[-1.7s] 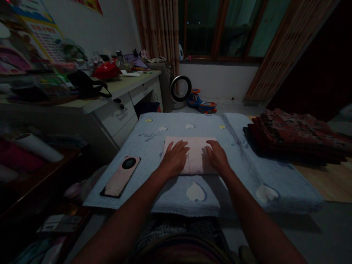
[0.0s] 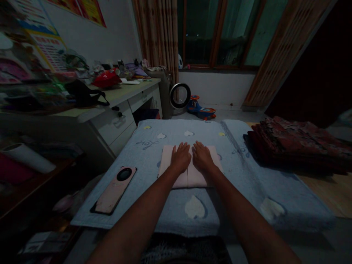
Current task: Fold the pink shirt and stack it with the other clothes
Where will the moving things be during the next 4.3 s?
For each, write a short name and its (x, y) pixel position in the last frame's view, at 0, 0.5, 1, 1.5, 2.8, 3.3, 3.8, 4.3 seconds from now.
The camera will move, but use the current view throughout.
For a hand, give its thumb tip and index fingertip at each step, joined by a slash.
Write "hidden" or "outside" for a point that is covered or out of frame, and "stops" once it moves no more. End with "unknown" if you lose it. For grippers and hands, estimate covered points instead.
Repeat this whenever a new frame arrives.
right hand: (196, 153)/(195, 146) (195, 154)/(199, 147) (203, 154)/(205, 148) (192, 158)/(191, 151) (192, 158)/(191, 151) (192, 158)/(192, 151) (193, 158)/(192, 150) (198, 156)/(204, 150)

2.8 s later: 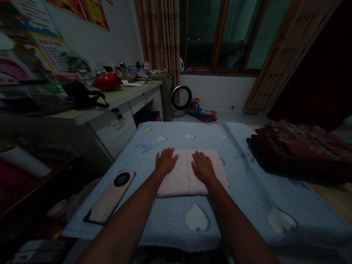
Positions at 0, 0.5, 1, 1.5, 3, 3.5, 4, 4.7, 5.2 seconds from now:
right hand: (193, 162)/(193, 155) (194, 163)/(193, 155) (194, 162)/(194, 154) (200, 161)/(206, 153) (205, 193)/(204, 178) (197, 166)/(194, 159) (197, 159)/(197, 151) stops

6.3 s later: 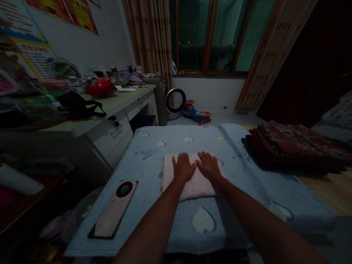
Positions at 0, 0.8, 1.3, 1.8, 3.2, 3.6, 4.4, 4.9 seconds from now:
left hand: (194, 163)/(187, 154) (194, 163)/(187, 154) (194, 163)/(188, 154) (194, 163)/(187, 154) (194, 163)/(186, 155) (181, 159)/(177, 153) (195, 167)/(192, 158) (193, 166)/(192, 157)
right hand: (198, 161)/(199, 154) (198, 161)/(199, 154) (198, 161)/(199, 154) (198, 161)/(199, 154) (198, 161)/(199, 154) (198, 161)/(199, 154) (199, 161)/(199, 154) (195, 161)/(191, 157)

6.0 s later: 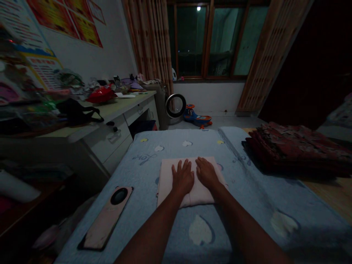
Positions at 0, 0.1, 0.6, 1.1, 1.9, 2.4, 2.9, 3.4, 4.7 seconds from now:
left hand: (192, 172)/(191, 163) (193, 172)/(191, 163) (190, 166)/(188, 158) (183, 162)/(178, 157) (192, 172)/(186, 162) (190, 169)/(184, 161) (188, 171)/(186, 161) unknown

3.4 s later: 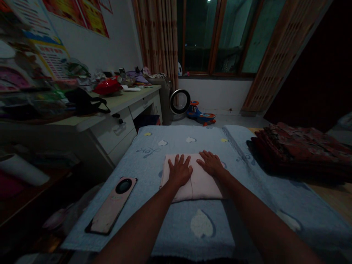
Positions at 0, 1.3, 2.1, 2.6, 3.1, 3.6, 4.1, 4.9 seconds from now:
right hand: (198, 161)/(200, 153) (198, 162)/(196, 155) (195, 165)/(192, 158) (203, 158)/(204, 153) (196, 161)/(196, 154) (210, 162)/(212, 156) (196, 170)/(195, 162) (196, 171)/(196, 162)

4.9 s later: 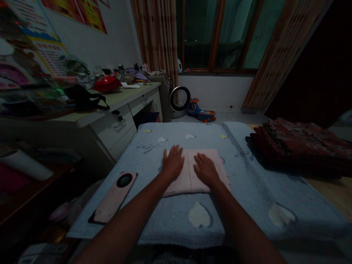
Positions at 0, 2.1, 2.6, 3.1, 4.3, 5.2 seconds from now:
pink shirt: (193, 171) (193, 171) (195, 166) (201, 132) (197, 169) (199, 172)
left hand: (183, 158)/(182, 150) (174, 161)/(171, 158) (174, 158)/(174, 150) (176, 135)/(175, 128) (185, 196)/(190, 180) (193, 171)/(191, 160)

